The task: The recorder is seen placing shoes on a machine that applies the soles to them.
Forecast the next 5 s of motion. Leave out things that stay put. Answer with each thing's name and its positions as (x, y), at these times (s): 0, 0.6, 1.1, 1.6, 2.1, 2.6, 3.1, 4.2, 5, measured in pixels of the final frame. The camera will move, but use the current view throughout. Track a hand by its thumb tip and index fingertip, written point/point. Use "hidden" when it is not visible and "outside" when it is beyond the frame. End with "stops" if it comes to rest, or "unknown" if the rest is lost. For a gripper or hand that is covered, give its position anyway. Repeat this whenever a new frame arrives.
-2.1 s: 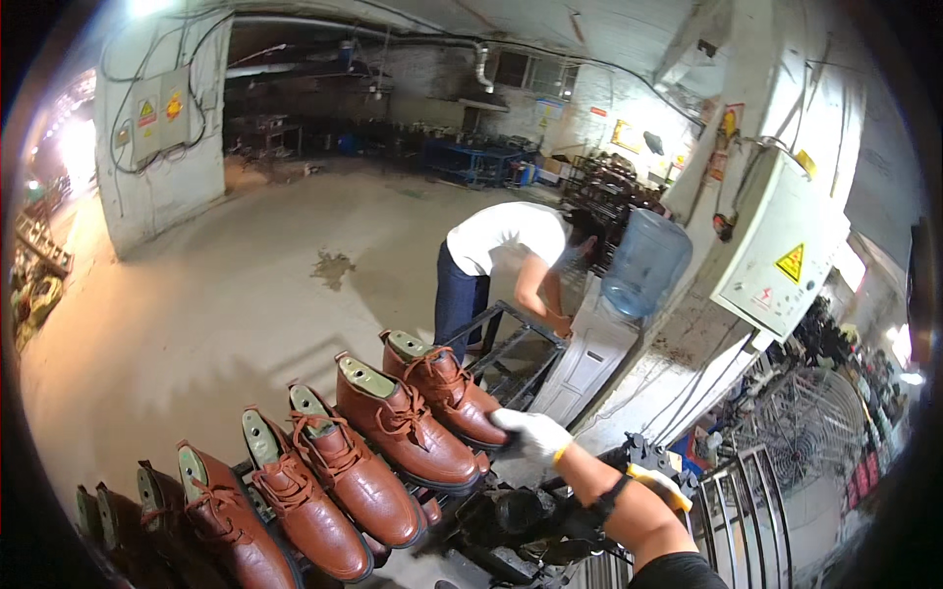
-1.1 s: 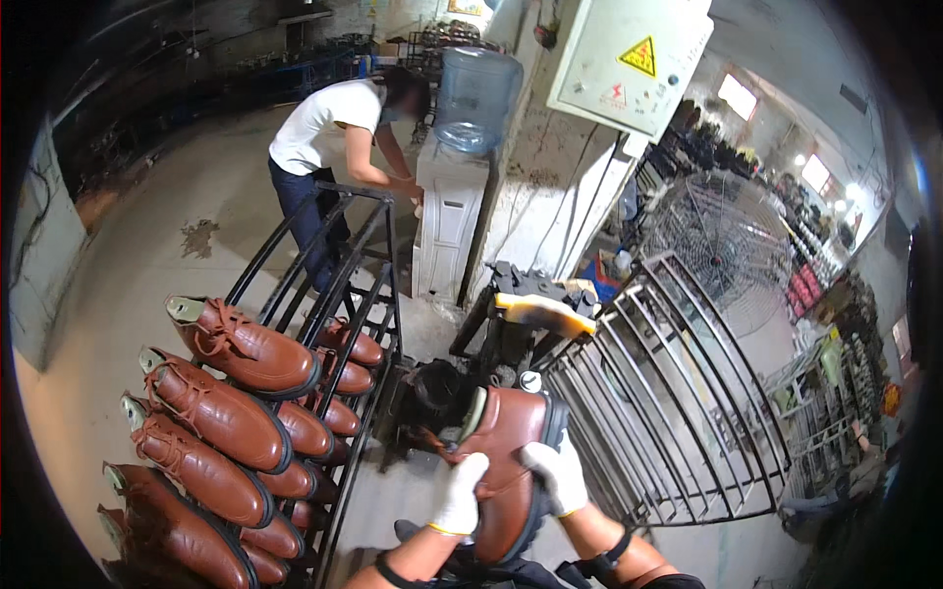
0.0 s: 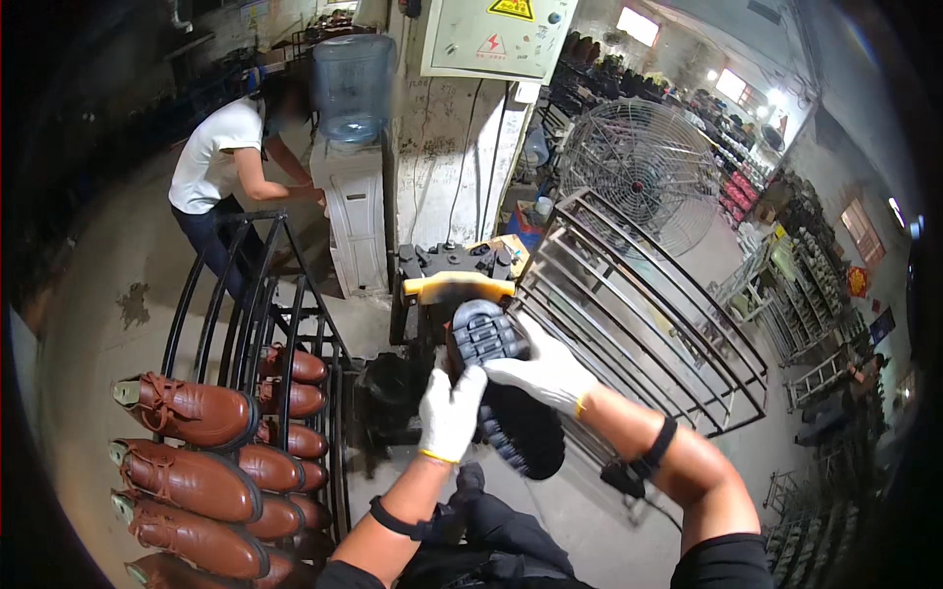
brown leather shoe: (501, 386) (483, 409) (482, 398) (466, 538) (450, 540) (440, 541) (201, 346) hidden (207, 320)
green plastic shoe last: hidden hidden hidden (479, 406) (479, 406) (479, 406) (479, 406) (690, 360) hidden
left hand: (471, 378)/(461, 359) (472, 402)/(457, 372) (478, 420)/(456, 399) (452, 550)/(437, 513) (459, 564)/(440, 539) (462, 559)/(434, 555) (170, 286)/(156, 299) (648, 430)/(640, 389) (539, 482)/(516, 471)
right hand: (489, 371)/(504, 327) (491, 401)/(485, 383) (493, 421)/(486, 409) (492, 558)/(486, 510) (477, 566)/(456, 503) (472, 536)/(446, 506) (529, 394)/(529, 377) (673, 362)/(684, 349) (681, 377)/(689, 359)

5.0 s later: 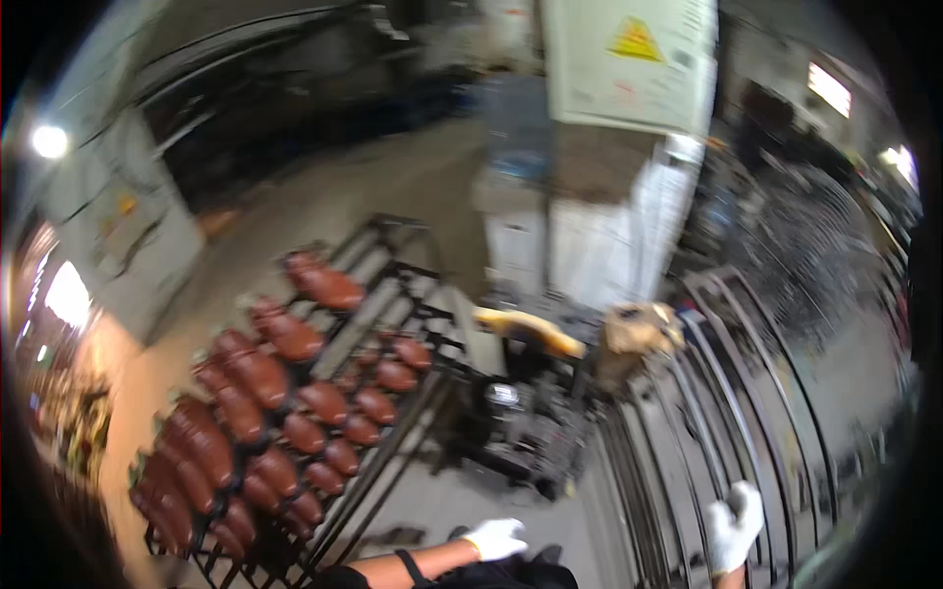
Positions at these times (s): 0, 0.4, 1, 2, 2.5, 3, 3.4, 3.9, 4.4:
brown leather shoe: (287, 331) (287, 331) (358, 346) (539, 452) (529, 448) (489, 466) (494, 447) (477, 512) (372, 421)
green plastic shoe last: (228, 309) (228, 309) (246, 311) hidden hidden hidden hidden (441, 427) (441, 427)
left hand: (523, 546)/(517, 527) (402, 538)/(396, 522) (336, 495)/(334, 479) (472, 487)/(479, 478) (490, 420)/(487, 393) (465, 441)/(470, 409) (445, 441)/(474, 450) (438, 558)/(448, 519) (319, 414)/(320, 407)
right hand: (716, 512)/(735, 494) (340, 374)/(351, 368) (331, 363)/(333, 355) (513, 411)/(558, 372) (487, 399)/(517, 379) (475, 427)/(491, 404) (471, 459)/(474, 446) (432, 549)/(460, 519) (397, 424)/(438, 385)

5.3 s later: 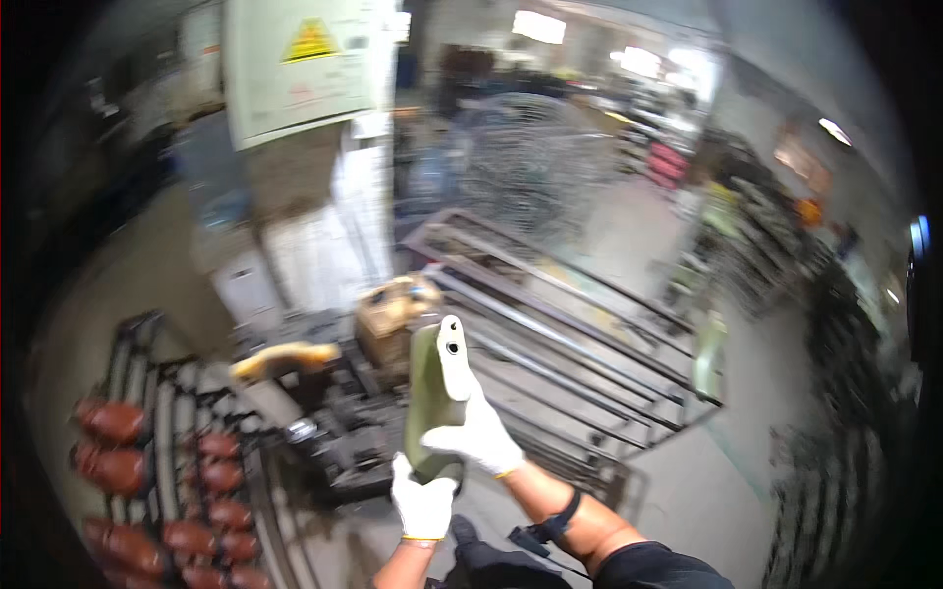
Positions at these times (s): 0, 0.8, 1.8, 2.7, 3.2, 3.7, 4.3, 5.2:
brown leather shoe: (125, 545) (127, 533) (381, 480) (343, 457) (327, 479) (325, 478) (330, 482) outside
green plastic shoe last: (439, 398) hidden (712, 366) stops
right hand: (447, 415)/(457, 371) (631, 331)/(634, 312) (365, 452)/(372, 407) (310, 449)/(331, 411) (314, 468)/(315, 450) (342, 492)/(337, 476) (331, 504)/(353, 481) outside/(273, 554)

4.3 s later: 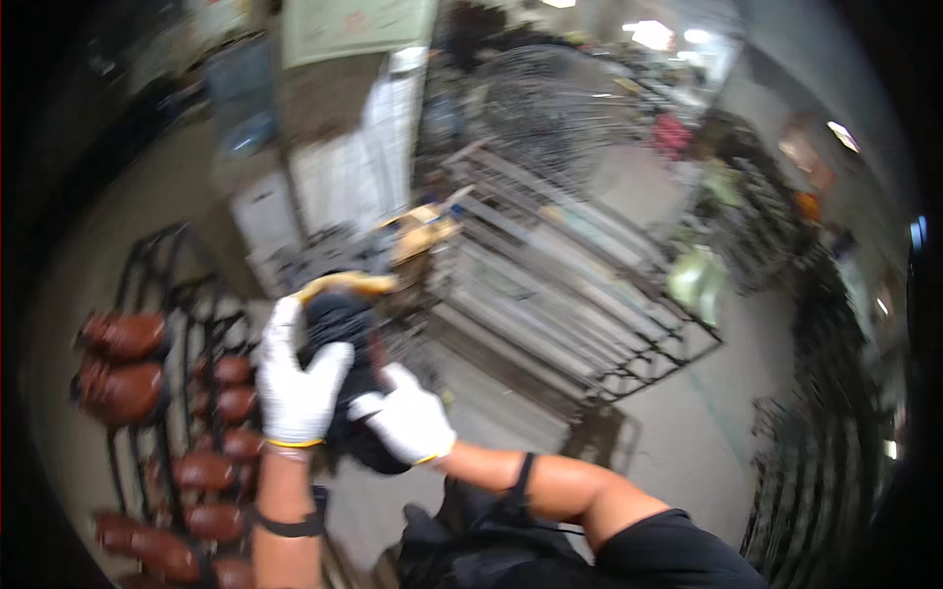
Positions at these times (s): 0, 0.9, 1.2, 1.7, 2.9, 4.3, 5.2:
brown leather shoe: (354, 380) (300, 516) (189, 517) (120, 475) stops
brown leather shoe: (147, 548) (147, 548) (147, 548) (147, 548) (148, 552) (377, 348) (324, 351)
green plastic shoe last: hidden (284, 375) (284, 375) (349, 302) hidden (703, 291) (703, 291)
left hand: (340, 354)/(301, 309) (243, 521)/(208, 503) (147, 508)/(147, 523) (298, 422)/(285, 416) unknown
right hand: (356, 403)/(373, 382) (342, 558)/(295, 469) (224, 442)/(207, 394) (365, 327)/(358, 265) (477, 262)/(477, 249) (364, 315)/(380, 263) (332, 354)/(342, 329)

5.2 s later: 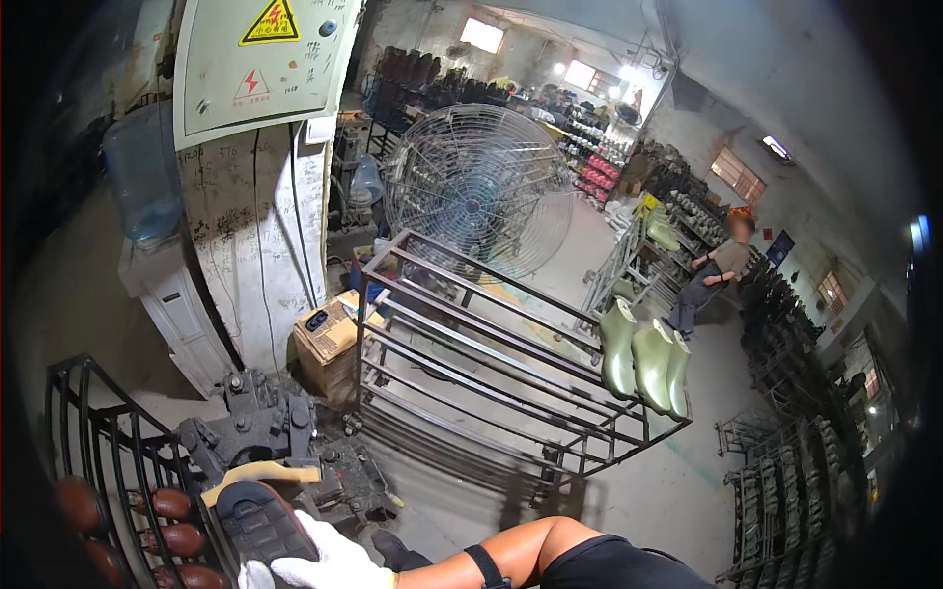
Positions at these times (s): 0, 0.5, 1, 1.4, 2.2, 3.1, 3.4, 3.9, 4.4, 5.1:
brown leather shoe: (270, 533) (298, 543) (309, 542) (310, 580) outside outside hidden hidden hidden hidden
green plastic shoe last: hidden hidden hidden hidden (281, 561) (281, 561) (281, 561) (263, 539) (347, 537) (650, 344)
left hand: (268, 559)/(273, 546) (309, 570)/(312, 551) (341, 586)/(330, 568) (291, 546)/(275, 534) outside outside unknown
right hand: (281, 564)/(282, 525) (324, 571)/(323, 537) (333, 583)/(323, 559) (319, 582)/(315, 544) outside outside unknown

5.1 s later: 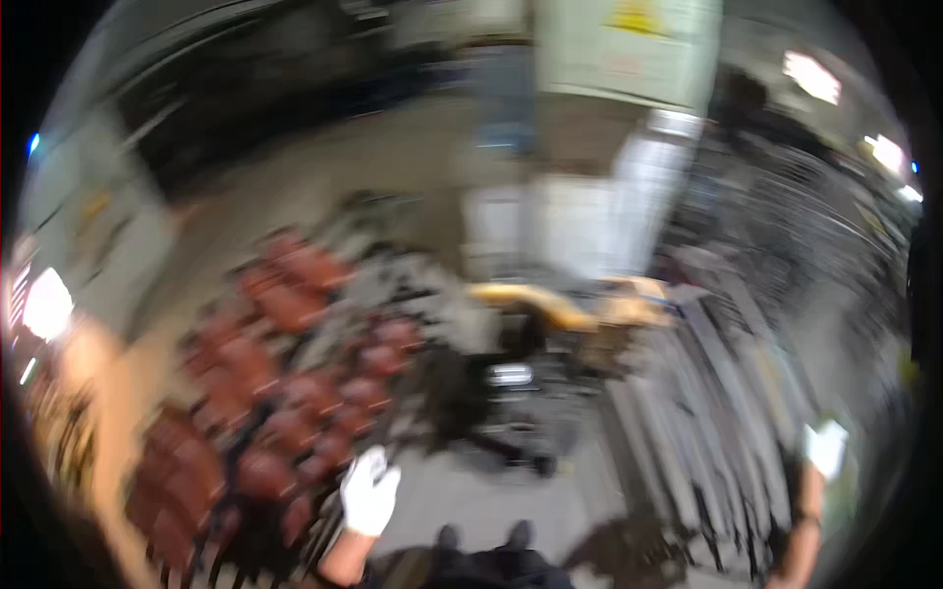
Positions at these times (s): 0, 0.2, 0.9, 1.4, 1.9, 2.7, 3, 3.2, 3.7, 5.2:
brown leather shoe: (184, 454) (178, 467) (332, 480) (542, 441) (528, 417) (487, 434) (475, 425) (471, 423) (480, 459) (179, 506)
green plastic shoe last: (830, 464) (827, 478) (816, 520) (816, 520) (816, 520) (816, 520) (816, 520) (816, 520) (816, 520) hidden
green plastic shoe last: (142, 423) (141, 424) hidden hidden hidden hidden hidden hidden (482, 389) (557, 478)
left hand: (394, 476)/(378, 456) (177, 441)/(141, 443) (280, 473)/(291, 466) (499, 411)/(511, 414) (483, 402)/(503, 403) (466, 404)/(474, 381) (455, 406)/(466, 401) (445, 428)/(454, 424) (440, 505)/(449, 493) (279, 435)/(292, 428)

